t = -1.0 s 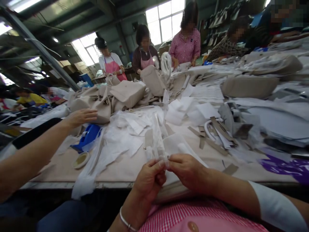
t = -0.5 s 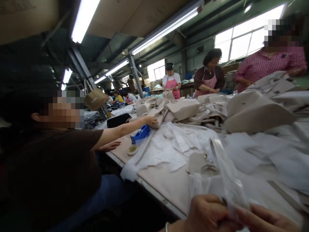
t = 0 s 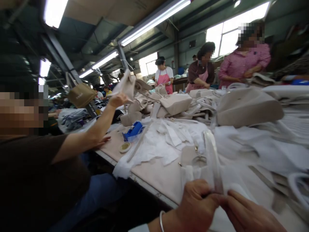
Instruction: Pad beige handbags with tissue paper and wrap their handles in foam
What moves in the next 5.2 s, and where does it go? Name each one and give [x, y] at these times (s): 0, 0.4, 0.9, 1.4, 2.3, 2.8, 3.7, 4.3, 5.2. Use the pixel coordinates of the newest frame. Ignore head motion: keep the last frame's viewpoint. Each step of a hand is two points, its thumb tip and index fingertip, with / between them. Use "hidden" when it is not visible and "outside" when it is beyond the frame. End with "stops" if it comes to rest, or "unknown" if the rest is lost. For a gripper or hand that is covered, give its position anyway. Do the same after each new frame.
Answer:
foam-wrapped bag strap: [213, 164] [216, 162] [219, 164] [222, 167] [213, 174] [222, 178] [218, 174] [216, 169] [217, 172]
left hand: [226, 199]/[217, 209] [224, 202]/[231, 211] [226, 194]/[224, 199] [227, 205]/[231, 210] [225, 200]/[223, 205] [227, 205]/[228, 209] [223, 192]/[217, 198] [220, 173]/[217, 180] [214, 169]/[220, 179]
right hand: [224, 204]/[218, 208] [218, 192]/[220, 201] [225, 201]/[222, 208] [231, 191]/[236, 205] [221, 198]/[226, 208] [229, 189]/[236, 202] [225, 179]/[229, 182] [223, 171]/[231, 184] [227, 166]/[220, 162]

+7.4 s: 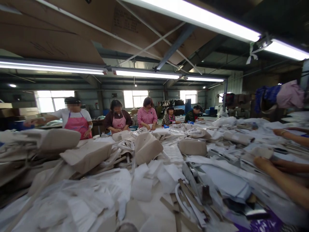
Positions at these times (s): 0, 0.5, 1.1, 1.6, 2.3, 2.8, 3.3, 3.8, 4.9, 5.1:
flat taupe strip: hidden hidden hidden hidden hidden hidden hidden hidden [169, 206] [170, 222]

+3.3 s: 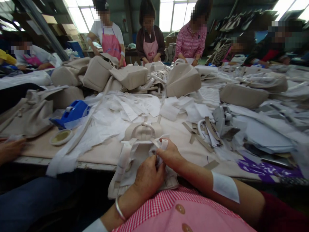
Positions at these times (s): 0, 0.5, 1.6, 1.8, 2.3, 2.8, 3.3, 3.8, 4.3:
beige handbag: [142, 161] [143, 159] [143, 156] [143, 156] [144, 154] [145, 152] [143, 154] [145, 156] [146, 159]
flat taupe strip: hidden hidden [192, 123] [189, 131] [211, 157] [201, 136] [184, 141] [177, 147] [183, 144]
left hand: [162, 161]/[160, 164] [162, 157]/[162, 163] [163, 156]/[163, 159] [163, 156]/[163, 158] [164, 156]/[162, 157] [164, 156]/[163, 156] [164, 155]/[164, 156] stops
right hand: [157, 150]/[157, 143] [181, 140]/[180, 140] [191, 124]/[191, 123] [189, 135]/[189, 135] [218, 167]/[210, 163] [202, 142]/[202, 141] [196, 143]/[195, 142] [179, 150]/[179, 147] [184, 147]/[183, 146]

